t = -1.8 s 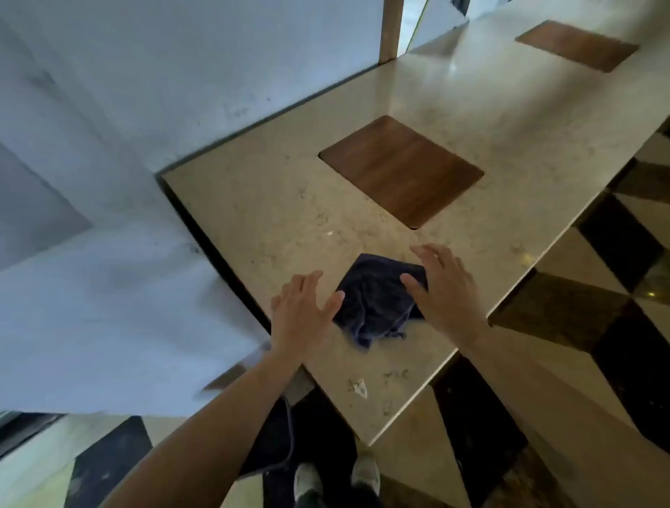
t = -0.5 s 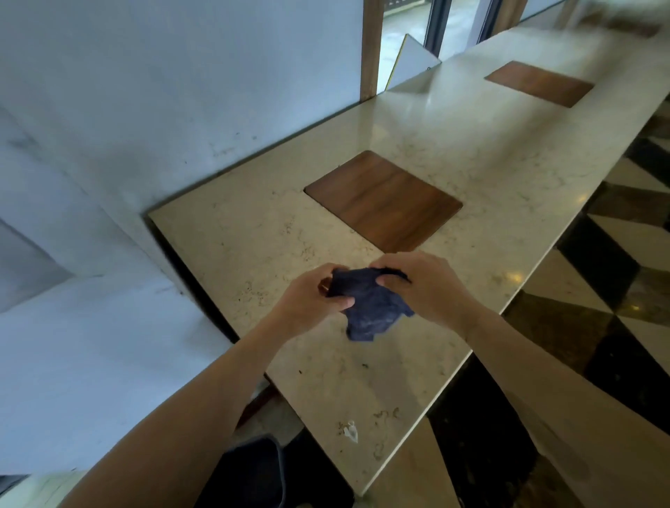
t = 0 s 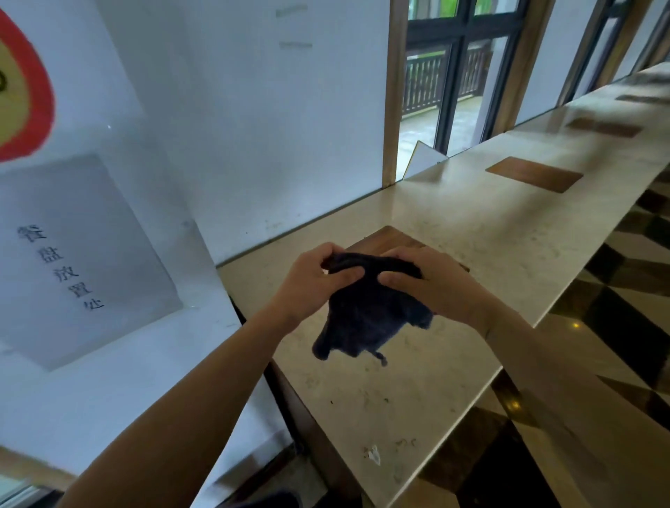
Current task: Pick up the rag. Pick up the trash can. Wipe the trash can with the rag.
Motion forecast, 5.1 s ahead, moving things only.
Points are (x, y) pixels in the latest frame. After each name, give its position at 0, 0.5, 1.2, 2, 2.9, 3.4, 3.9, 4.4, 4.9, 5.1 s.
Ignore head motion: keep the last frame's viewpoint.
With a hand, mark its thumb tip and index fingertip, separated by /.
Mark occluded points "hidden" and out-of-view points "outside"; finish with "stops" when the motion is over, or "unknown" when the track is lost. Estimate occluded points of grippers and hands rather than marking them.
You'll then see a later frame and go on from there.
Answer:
dark blue rag: (368, 304) (238, 378) outside outside outside outside outside outside outside outside
gray plastic trash can: (274, 502) (274, 502) (274, 502) (274, 502) (274, 502) (274, 502) (274, 502) outside outside outside
left hand: (360, 269)/(354, 265) (220, 327)/(222, 317) outside outside outside outside outside outside outside outside
right hand: (380, 273)/(373, 263) (294, 332)/(289, 318) outside outside outside outside outside outside outside outside

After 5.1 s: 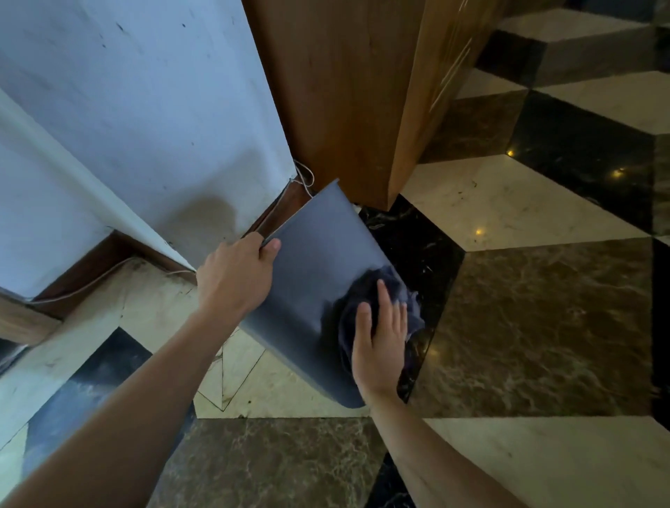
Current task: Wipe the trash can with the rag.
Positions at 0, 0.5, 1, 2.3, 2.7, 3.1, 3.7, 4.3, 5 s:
dark blue rag: (379, 309) (384, 313) (325, 279) (347, 281) (410, 304) (410, 299) (430, 298) (426, 298) (368, 230)
gray plastic trash can: (319, 293) (321, 292) (327, 297) (319, 312) (313, 309) (320, 316) (353, 251) (337, 261) (357, 266)
left hand: (272, 237)/(257, 261) (289, 248)/(274, 264) (268, 261)/(258, 275) (256, 287)/(243, 311) (289, 253)/(282, 281) (327, 193)/(315, 203) (332, 205)/(308, 226) (301, 191)/(293, 219) (318, 194)/(326, 216)
right hand: (364, 302)/(380, 278) (351, 308)/(371, 279) (287, 285)/(305, 246) (310, 286)/(325, 251) (384, 290)/(403, 271) (387, 294)/(403, 272) (438, 279)/(443, 269) (425, 285)/(425, 274) (336, 224)/(339, 196)

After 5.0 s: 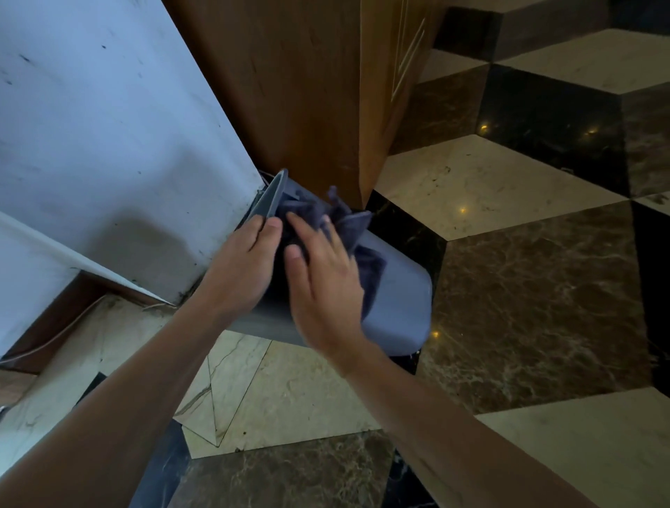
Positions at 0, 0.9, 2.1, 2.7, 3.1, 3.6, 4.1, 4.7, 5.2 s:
dark blue rag: (330, 246) (401, 285) (377, 329) (382, 348) (395, 341) (401, 350) (378, 307) (387, 334) (318, 289)
gray plastic trash can: (330, 281) (307, 282) (270, 342) (279, 339) (297, 345) (304, 339) (299, 330) (299, 339) (310, 339)
left hand: (269, 216)/(283, 238) (232, 245)/(238, 282) (219, 233)/(225, 265) (223, 300)/(211, 319) (221, 330)/(237, 356) (257, 282)/(265, 316) (270, 275)/(271, 317) (251, 288)/(255, 320) (261, 285)/(266, 323)
right hand: (292, 247)/(294, 214) (361, 274)/(365, 245) (351, 324)/(351, 301) (365, 333)/(361, 315) (376, 331)/(375, 311) (383, 340)/(393, 310) (351, 284)/(355, 260) (361, 320)/(372, 290) (288, 289)/(284, 259)

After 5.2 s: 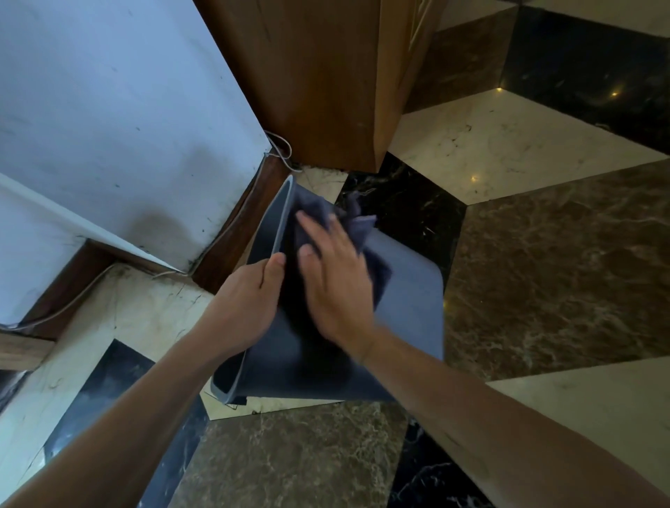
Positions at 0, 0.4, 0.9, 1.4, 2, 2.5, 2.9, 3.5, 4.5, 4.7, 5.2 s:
dark blue rag: (337, 251) (401, 301) (427, 280) (438, 274) (430, 278) (433, 292) (380, 247) (423, 268) (411, 268) (420, 268) (442, 303)
gray plastic trash can: (330, 304) (316, 314) (322, 309) (327, 283) (312, 273) (315, 287) (326, 288) (303, 283) (298, 283) (301, 279) (307, 286)
left hand: (276, 247)/(284, 287) (258, 264)/(269, 301) (292, 183)/(293, 207) (292, 146)/(292, 182) (233, 191)/(255, 227) (245, 205)/(237, 240) (281, 195)/(288, 232) (226, 195)/(246, 227) (224, 201)/(238, 231) (233, 187)/(249, 216) (242, 196)/(233, 232)
right hand: (306, 251)/(300, 220) (373, 283)/(379, 252) (407, 267)/(415, 243) (429, 262)/(430, 237) (440, 259)/(425, 239) (433, 256)/(421, 239) (341, 205)/(339, 177) (408, 245)/(404, 226) (391, 246)/(384, 221) (421, 237)/(410, 222) (430, 255)/(419, 275)

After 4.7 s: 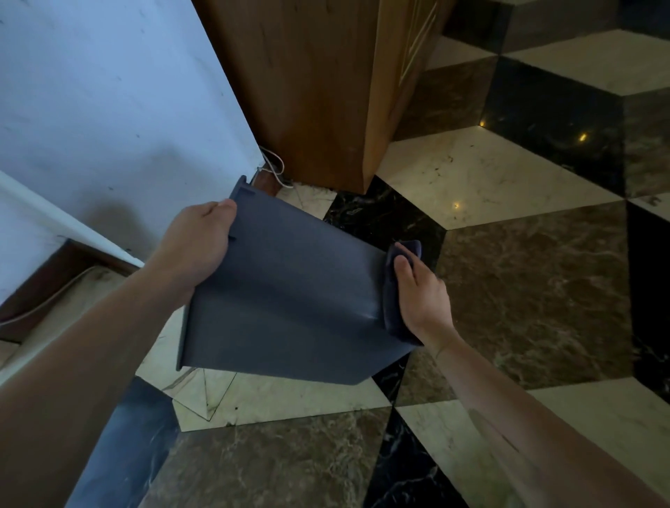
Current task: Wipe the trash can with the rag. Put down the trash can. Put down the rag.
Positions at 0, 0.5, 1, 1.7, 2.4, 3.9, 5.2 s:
dark blue rag: (400, 285) (419, 320) (360, 353) (365, 277) (397, 196) (384, 190) hidden
gray plastic trash can: (288, 288) (297, 290) (276, 340) (283, 282) (296, 233) (293, 220) (293, 220)
left hand: (230, 198)/(243, 226) (239, 207)/(227, 240) (300, 229)/(278, 253) (253, 264)/(220, 281) (204, 248)/(210, 248) (203, 230)/(176, 200) unknown
right hand: (402, 256)/(393, 241) (410, 274)/(399, 292) (361, 313)/(349, 318) (377, 206)/(368, 219) (352, 159)/(359, 159) (374, 119)/(374, 127) unknown

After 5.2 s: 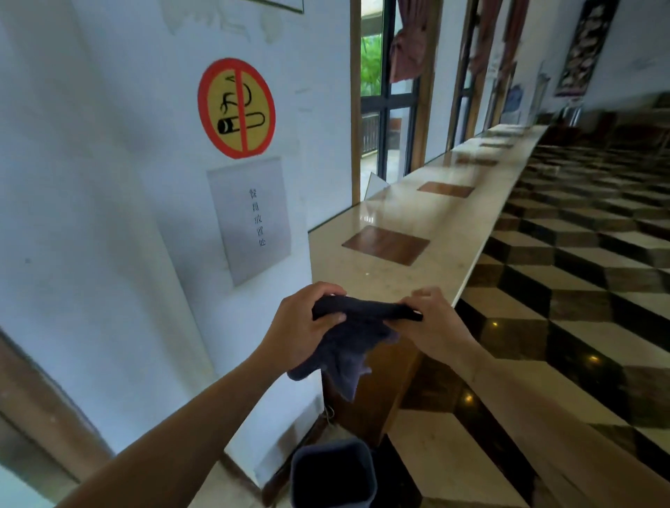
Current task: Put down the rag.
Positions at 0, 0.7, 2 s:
dark blue rag: (348, 337) (354, 286) (422, 278)
left hand: (341, 314)/(345, 296) (324, 254)/(330, 243) (405, 261)/(404, 267)
right hand: (388, 319)/(387, 315) (407, 252)/(406, 239) (440, 261)/(441, 266)

